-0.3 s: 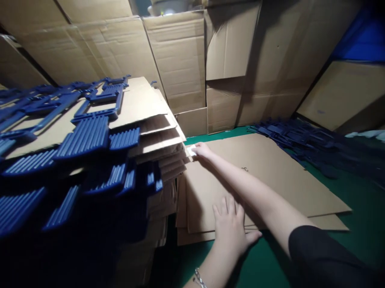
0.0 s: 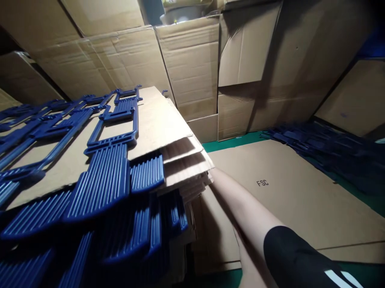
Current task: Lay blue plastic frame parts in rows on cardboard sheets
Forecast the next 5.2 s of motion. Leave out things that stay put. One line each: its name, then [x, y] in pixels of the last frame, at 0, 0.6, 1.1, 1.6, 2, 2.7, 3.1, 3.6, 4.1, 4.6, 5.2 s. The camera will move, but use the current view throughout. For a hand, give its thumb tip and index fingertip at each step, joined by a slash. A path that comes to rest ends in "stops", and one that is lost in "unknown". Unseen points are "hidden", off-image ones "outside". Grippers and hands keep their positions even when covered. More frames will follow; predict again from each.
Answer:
blue plastic frame part: hidden hidden hidden hidden [313, 122] [279, 163] [251, 196] [234, 198] [215, 182] [218, 179] [218, 179]
blue plastic frame part: hidden hidden hidden [327, 136] [320, 124] [278, 198] [295, 196] [300, 192] [297, 194] [289, 198] [275, 177]
blue plastic frame part: hidden hidden hidden hidden [320, 124] [286, 198] [300, 195] [304, 192] [303, 193] [308, 202] [346, 181]
left hand: [279, 243]/[270, 227] [298, 263]/[270, 222] [289, 260]/[272, 220] [291, 261]/[272, 220] [294, 262]/[271, 220] unknown

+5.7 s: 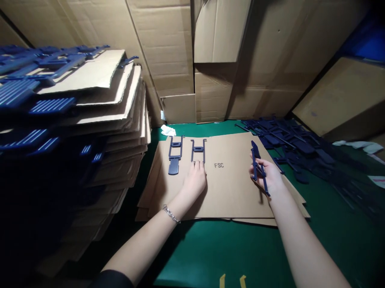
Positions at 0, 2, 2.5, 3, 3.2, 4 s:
blue plastic frame part: [198, 158] [191, 154] stops
blue plastic frame part: [258, 166] hidden hidden hidden [231, 174] [228, 175]

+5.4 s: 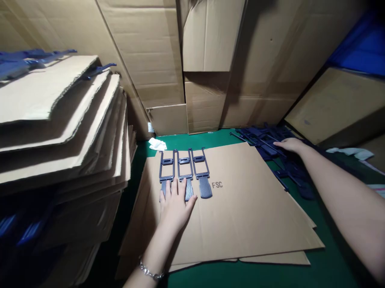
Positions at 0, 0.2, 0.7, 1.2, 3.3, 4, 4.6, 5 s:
blue plastic frame part: hidden hidden hidden hidden [273, 96] [204, 199] [208, 211] [264, 186]
blue plastic frame part: hidden hidden hidden hidden [255, 125] [222, 236] [229, 251] [231, 273]
blue plastic frame part: hidden hidden hidden hidden [255, 131] [218, 230] [222, 238] [216, 243]
blue plastic frame part: hidden hidden hidden hidden [253, 131] [206, 223] [198, 230] [194, 232]
blue plastic frame part: hidden hidden hidden hidden [251, 136] [211, 267] [202, 287] outside

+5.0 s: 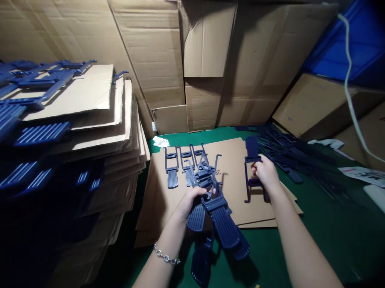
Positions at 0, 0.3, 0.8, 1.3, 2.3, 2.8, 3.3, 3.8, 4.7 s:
blue plastic frame part: [254, 168] [252, 175] [233, 162] [225, 161] [215, 161] stops
blue plastic frame part: [229, 224] [218, 216] [224, 242] [223, 238] [219, 202] [218, 187] [246, 163] [235, 159] [230, 158]
blue plastic frame part: [217, 206] [205, 197] [216, 219] [216, 220] [209, 191] [215, 196] [213, 202] stops
blue plastic frame part: [199, 200] [189, 195] [199, 207] [200, 208] [193, 191] stops
blue plastic frame part: [205, 240] [196, 231] [190, 249] [192, 249] [203, 230] [205, 228] [204, 232] stops
left hand: [207, 189]/[213, 187] [194, 183]/[203, 180] [213, 197]/[219, 196] [213, 198]/[221, 196] [198, 177]/[200, 174] [202, 180]/[203, 178] [202, 183]/[205, 180] stops
right hand: [254, 163]/[249, 160] [239, 167]/[244, 168] [239, 175]/[229, 170] [231, 178]/[224, 166] [210, 193]/[209, 170] [219, 188]/[211, 169] [248, 167]/[251, 162] [235, 170]/[234, 161] [219, 185]/[221, 165]

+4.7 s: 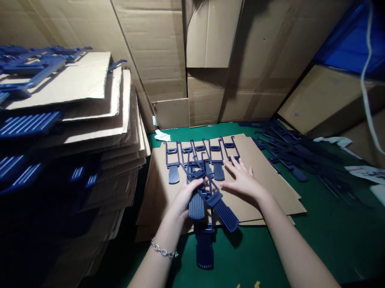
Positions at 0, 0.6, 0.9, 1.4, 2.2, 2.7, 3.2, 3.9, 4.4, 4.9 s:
blue plastic frame part: [215, 199] [214, 199] [214, 197] [211, 191] [252, 159] [253, 160] [251, 158] [244, 155] [249, 157] [249, 157]
blue plastic frame part: [196, 189] [196, 188] [195, 188] [193, 186] [195, 186] [195, 186] [195, 186] [196, 186] [187, 178] hidden
blue plastic frame part: [205, 229] [204, 228] [204, 228] [207, 221] [208, 221] [208, 220] [207, 221] [211, 223] [217, 203] [236, 176]
left hand: [205, 179]/[207, 176] [204, 179]/[206, 176] [203, 179]/[205, 175] [197, 173]/[200, 172] [204, 178]/[192, 182] [204, 177]/[193, 181] [203, 177]/[194, 179] [205, 179]/[196, 180] [193, 178]/[182, 160] unknown
right hand: [220, 182]/[223, 161] [217, 181]/[218, 165] [219, 181]/[216, 166] [216, 185]/[214, 173] [256, 162]/[258, 157] [229, 170]/[227, 162] [237, 168]/[239, 162] [241, 165]/[237, 159] [215, 200]/[202, 190] [236, 173]/[225, 163]

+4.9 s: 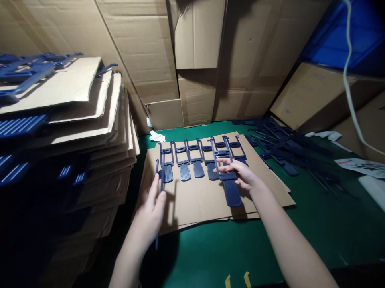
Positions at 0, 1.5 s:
blue plastic frame part: [227, 173] [217, 180]
right hand: [226, 170]/[217, 161] [216, 165]/[209, 167]

